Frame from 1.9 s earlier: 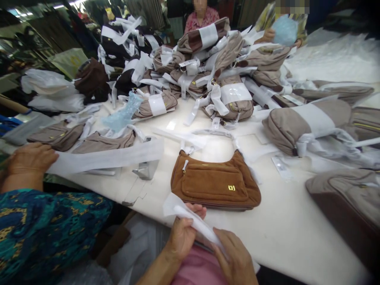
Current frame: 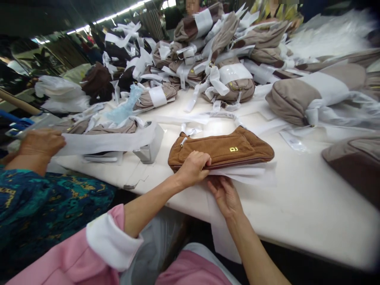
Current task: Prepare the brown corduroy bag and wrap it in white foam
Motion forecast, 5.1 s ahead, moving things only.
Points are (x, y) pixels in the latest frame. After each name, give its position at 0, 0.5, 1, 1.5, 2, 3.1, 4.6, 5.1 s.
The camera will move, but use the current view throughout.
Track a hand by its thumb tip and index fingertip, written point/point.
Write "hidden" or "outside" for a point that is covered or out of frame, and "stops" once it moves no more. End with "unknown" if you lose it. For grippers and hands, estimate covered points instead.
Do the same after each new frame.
brown corduroy bag: (221, 152) (227, 160) (221, 163) (217, 161) (216, 163) (220, 171) stops
white foam strip: (220, 214) (219, 217) (221, 220) (220, 216) (220, 216) (212, 178) (213, 177) (212, 173)
left hand: (205, 171)/(208, 170) (216, 181)/(226, 172) (214, 186)/(223, 179) (211, 181)/(220, 176) (212, 188)/(221, 186) (206, 201)/(206, 199) (194, 184)/(195, 170) (205, 172)/(205, 156)
right hand: (222, 178)/(223, 174) (221, 181)/(223, 179) (221, 188)/(221, 186) (237, 190)/(231, 181) (236, 191)/(230, 187) (221, 176)/(217, 169) (209, 160)/(212, 156) (225, 161)/(231, 146)

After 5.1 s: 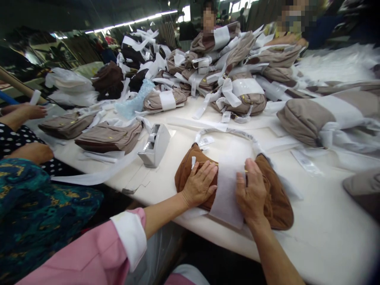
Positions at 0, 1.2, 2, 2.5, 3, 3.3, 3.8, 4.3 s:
brown corduroy bag: (233, 188) (232, 186) (225, 181) (220, 178) (220, 178) (220, 178) (227, 179) (234, 175)
white foam strip: (229, 190) (220, 237) (232, 223) (230, 182) (229, 180) (224, 191) (221, 202) (231, 189)
left hand: (217, 187)/(218, 169) (225, 215)/(238, 218) unknown
right hand: (244, 178)/(251, 163) (249, 230)/(241, 223) (240, 209)/(231, 206) (239, 181)/(235, 175) (236, 181)/(238, 167) (230, 179)/(226, 168) (231, 180)/(227, 172) (262, 140)/(258, 137)

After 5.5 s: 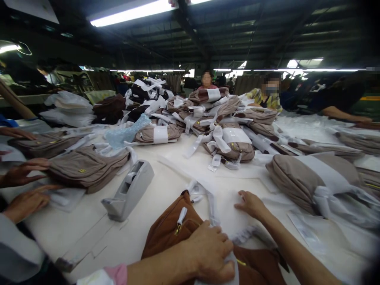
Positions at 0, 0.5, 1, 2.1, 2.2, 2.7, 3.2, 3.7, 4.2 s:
brown corduroy bag: (211, 257) (194, 239) (212, 258) (211, 263) (211, 264) (209, 269) (210, 279) outside outside
white foam strip: (229, 269) (224, 212) (222, 271) (226, 253) (227, 254) (226, 259) (225, 276) outside outside
left hand: (235, 270)/(228, 255) (227, 254)/(224, 249) (234, 263)/(229, 250) (235, 266)/(229, 250) (235, 266)/(229, 251) (237, 272)/(230, 257) (234, 265)/(228, 252) (228, 264)/(228, 255) (211, 252)/(209, 248)
right hand: (238, 205)/(236, 199) (207, 170)/(206, 169) unknown

